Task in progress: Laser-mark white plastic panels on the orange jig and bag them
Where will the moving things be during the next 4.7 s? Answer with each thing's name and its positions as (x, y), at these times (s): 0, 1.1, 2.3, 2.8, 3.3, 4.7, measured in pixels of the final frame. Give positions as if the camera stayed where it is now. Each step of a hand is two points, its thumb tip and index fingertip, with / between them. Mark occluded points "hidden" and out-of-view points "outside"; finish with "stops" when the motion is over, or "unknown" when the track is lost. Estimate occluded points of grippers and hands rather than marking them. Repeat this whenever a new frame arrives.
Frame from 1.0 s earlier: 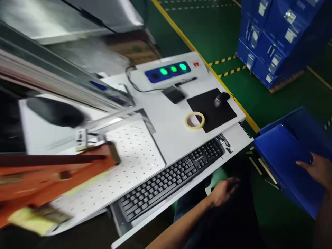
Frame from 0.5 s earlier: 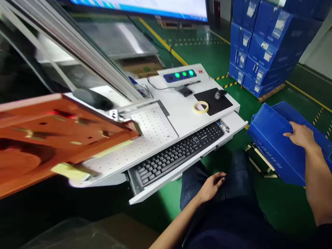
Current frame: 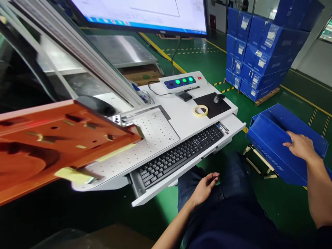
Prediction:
blue corrugated plastic box with flaps: (287, 143) (277, 156) (279, 147) (280, 147) (280, 141) (279, 147)
left hand: (220, 178)/(220, 176) (245, 168)/(244, 169) (263, 156)/(271, 151) (258, 156)/(270, 148) (258, 155)/(269, 147) (260, 155)/(267, 147)
right hand: (285, 142)/(286, 134) (268, 173)/(280, 157) (287, 143)/(289, 141) (305, 128)/(305, 127) (316, 103)/(325, 103) (290, 121)/(296, 121)

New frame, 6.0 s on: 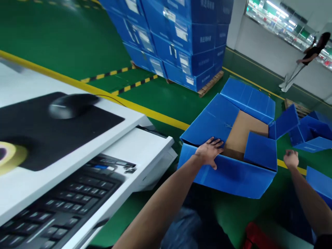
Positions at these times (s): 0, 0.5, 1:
right hand: (280, 153)/(283, 149) (248, 147)/(246, 140) (304, 151)/(305, 140)

